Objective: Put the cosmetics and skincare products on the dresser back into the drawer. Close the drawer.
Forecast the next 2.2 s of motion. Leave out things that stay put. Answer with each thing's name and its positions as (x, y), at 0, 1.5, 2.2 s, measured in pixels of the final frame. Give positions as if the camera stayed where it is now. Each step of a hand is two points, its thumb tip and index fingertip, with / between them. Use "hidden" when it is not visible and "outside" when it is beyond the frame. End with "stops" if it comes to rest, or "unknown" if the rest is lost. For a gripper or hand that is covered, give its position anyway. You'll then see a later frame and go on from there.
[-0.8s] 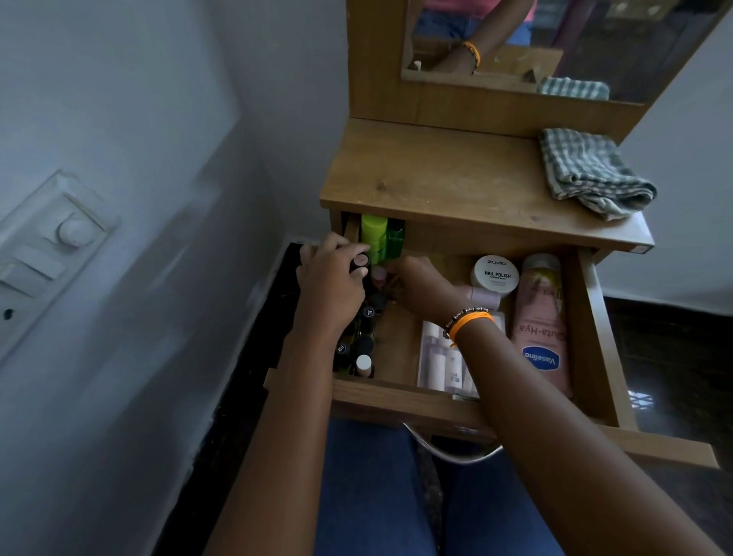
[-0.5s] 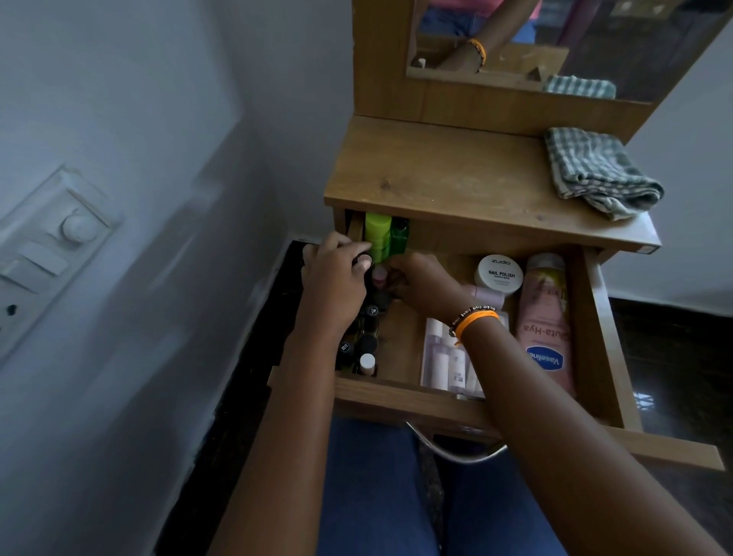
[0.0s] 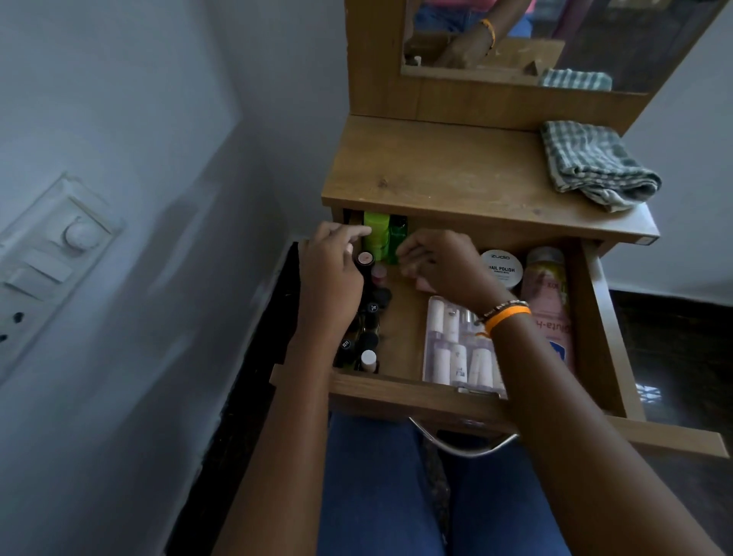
wooden drawer with metal handle: (475, 410) (469, 303) (472, 240)
left hand: (337, 249)/(367, 226) (456, 298)/(444, 210) (446, 242)/(447, 194)
right hand: (427, 263)/(402, 255) (500, 320)/(530, 231) (506, 238)/(511, 204)

